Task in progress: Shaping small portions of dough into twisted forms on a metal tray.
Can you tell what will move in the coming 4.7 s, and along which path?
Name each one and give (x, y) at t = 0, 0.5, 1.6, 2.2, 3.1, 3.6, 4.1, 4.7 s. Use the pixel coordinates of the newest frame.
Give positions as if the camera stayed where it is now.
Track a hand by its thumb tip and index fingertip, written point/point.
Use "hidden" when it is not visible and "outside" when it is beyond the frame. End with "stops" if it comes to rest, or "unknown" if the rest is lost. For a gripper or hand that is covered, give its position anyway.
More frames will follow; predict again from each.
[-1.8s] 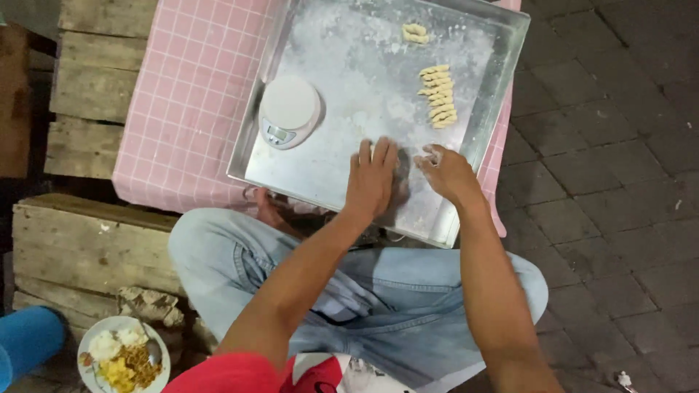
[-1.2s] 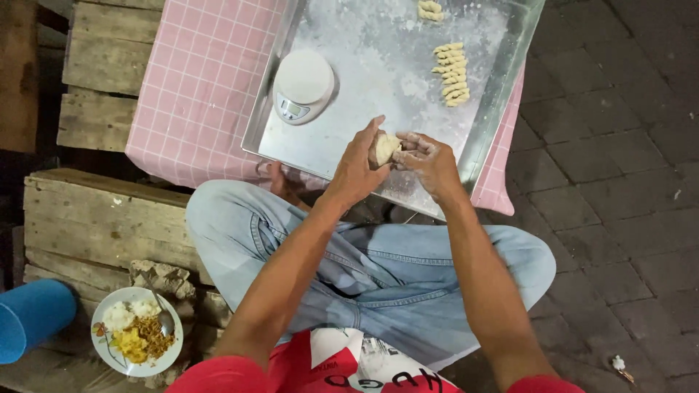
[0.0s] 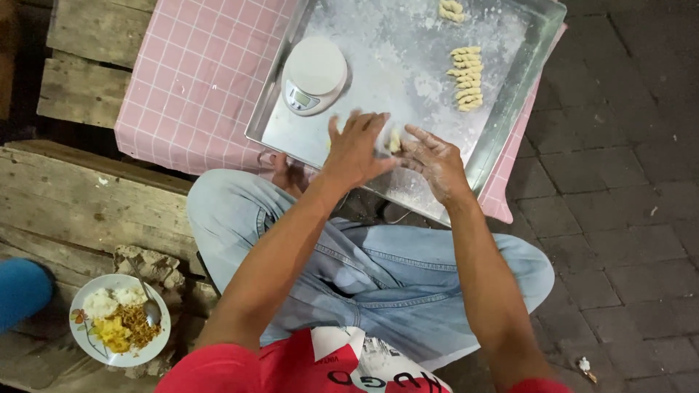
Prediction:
large dough ball: (366, 146) (348, 142) stops
small dough piece: (394, 141) (329, 66) (419, 97) (435, 104) (423, 115) (415, 111) hidden hidden
left hand: (391, 162)/(387, 117) (322, 68)/(322, 64) (430, 91)/(424, 82) (431, 91)/(429, 100) (373, 110)/(377, 114) (394, 108)/(384, 98) (440, 143)/(446, 136) (426, 81)/(411, 38)
right hand: (411, 146)/(410, 127) (415, 128)/(417, 119) (420, 115)/(430, 100) (432, 112)/(447, 98) (429, 117)/(428, 110) (417, 117)/(426, 103) (426, 118)/(439, 91) (429, 146)/(415, 116)

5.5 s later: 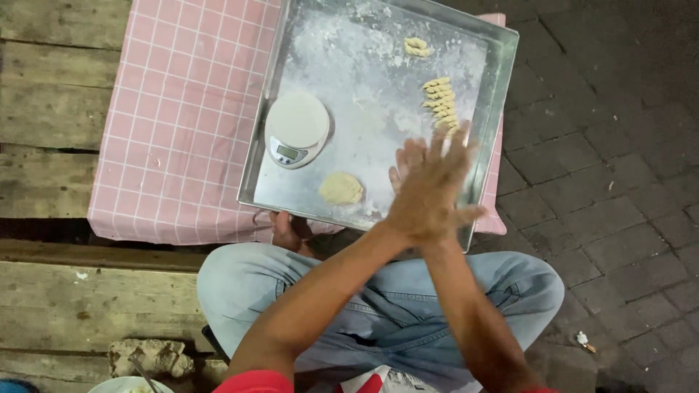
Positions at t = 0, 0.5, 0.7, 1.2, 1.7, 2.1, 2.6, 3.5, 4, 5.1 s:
left hand: (489, 204)/(476, 133) (489, 216)/(457, 145) (462, 190)/(441, 138) (400, 172)/(400, 146) (408, 186)/(402, 160) (430, 108)/(401, 73) (447, 184)/(402, 147) (454, 190)/(412, 146) (442, 119)/(416, 82) (435, 109)/(405, 74)
right hand: (394, 181)/(392, 157) (365, 173)/(378, 143) (365, 118)/(383, 87) (471, 160)/(514, 149) (483, 160)/(506, 157) (489, 157)/(515, 153) (488, 159)/(512, 154) (485, 159)/(508, 156) stops

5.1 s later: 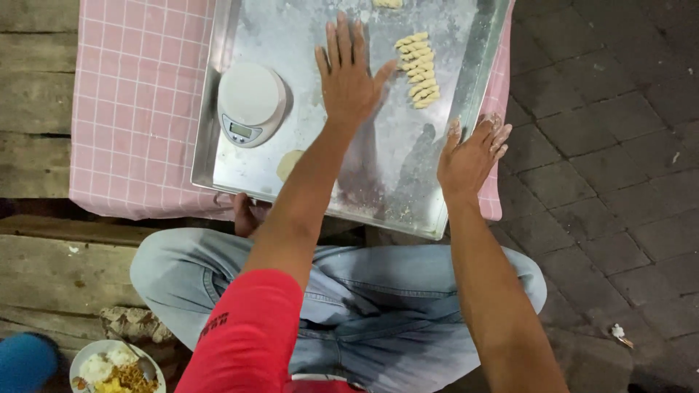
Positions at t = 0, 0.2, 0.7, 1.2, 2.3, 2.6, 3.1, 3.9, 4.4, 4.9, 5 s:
small dough piece: hidden hidden hidden hidden hidden hidden (372, 130) (375, 101) (370, 109) (366, 117) (366, 115)
left hand: (400, 63)/(358, 22) (406, 90)/(361, 43) (402, 119)/(367, 73) (413, 134)/(371, 78) (419, 171)/(387, 122) (423, 104)/(387, 55) (360, 136)/(357, 120) (359, 104)/(361, 99) (361, 123)/(366, 85) (354, 156)/(346, 114) (357, 148)/(352, 105)
right hand: (456, 124)/(488, 120) (458, 126)/(489, 121) (459, 129)/(490, 120) (460, 126)/(493, 116) (460, 127)/(489, 120) (460, 127)/(488, 120) (459, 127)/(495, 122) (386, 106)/(389, 102) (353, 117)/(374, 97) (364, 150)/(383, 124) (362, 140)/(379, 115)

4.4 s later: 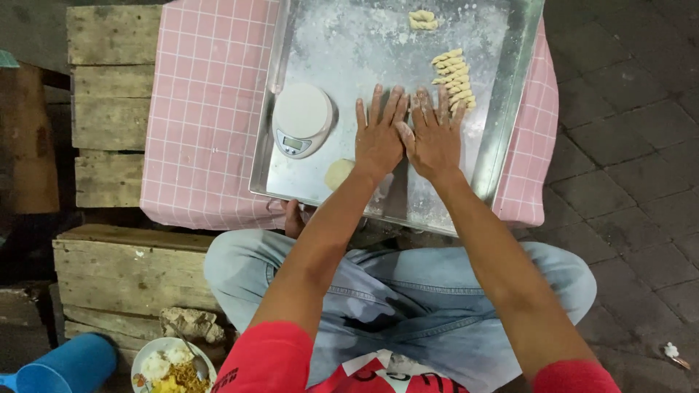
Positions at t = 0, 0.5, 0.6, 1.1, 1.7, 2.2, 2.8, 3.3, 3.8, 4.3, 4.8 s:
small dough piece: (409, 118) (405, 125) (406, 123) (405, 140) (405, 148) (404, 165) (401, 152) (405, 116) (399, 130) (402, 142) (413, 170)
left hand: (400, 131)/(404, 96) (394, 161)/(387, 123) (397, 154)/(392, 115) (398, 176)/(391, 139) (399, 172)/(392, 138) (396, 203)/(377, 164) (379, 154)/(375, 148) (391, 136)/(395, 97) (393, 167)/(380, 130) (378, 154)/(385, 131) (410, 178)/(410, 172)
right hand: (395, 124)/(413, 106) (405, 154)/(421, 131) (404, 145)/(417, 123) (404, 168)/(420, 144) (399, 167)/(415, 143) (408, 202)/(426, 179) (420, 157)/(426, 148) (411, 133)/(418, 109) (399, 161)/(416, 134) (419, 195)/(433, 180) (422, 170)/(420, 171)

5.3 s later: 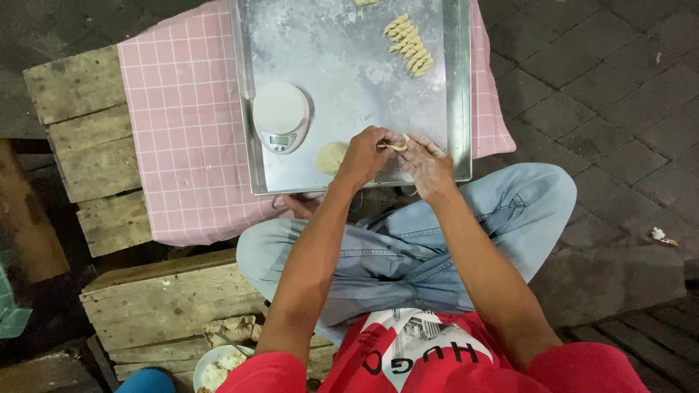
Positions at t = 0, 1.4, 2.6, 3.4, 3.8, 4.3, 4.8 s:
right hand: (409, 142)/(412, 138) (403, 150)/(405, 148) (403, 151)/(406, 146) (404, 152)/(406, 145) (407, 155)/(412, 143) (403, 160)/(415, 144) (399, 158)/(411, 141)

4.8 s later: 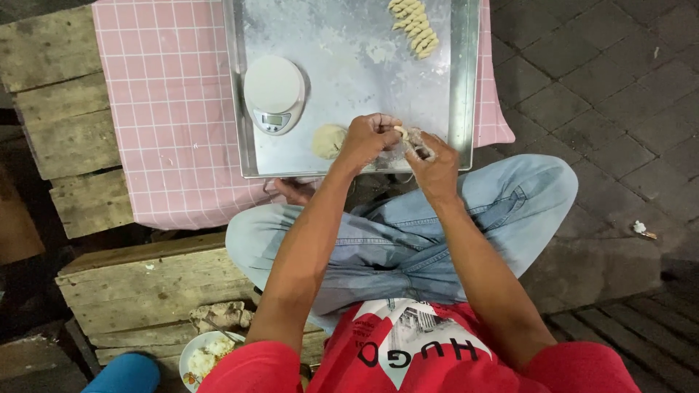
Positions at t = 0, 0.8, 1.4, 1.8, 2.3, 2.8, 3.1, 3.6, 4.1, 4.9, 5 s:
small dough piece: (404, 133) (404, 134) (407, 136) (414, 131) (416, 126) (412, 121) (409, 121) (377, 42) outside stops
left hand: (401, 135)/(399, 126) (399, 131)/(393, 123) (404, 131)/(401, 119) (403, 125)/(403, 121) (406, 118)/(406, 117) (403, 119)/(403, 112) (398, 116)/(398, 111) (373, 136)/(360, 119) (386, 138)/(372, 114) (363, 120)/(357, 110) (343, 99)/(330, 90)
right hand: (402, 147)/(415, 130) (404, 151)/(414, 134) (408, 148)/(416, 134) (418, 140)/(428, 128) (418, 134)/(428, 123) (416, 128)/(423, 117) (414, 128)/(423, 116) (378, 45)/(382, 33) outside (379, 28)/(388, 7) (366, 86)/(374, 60)

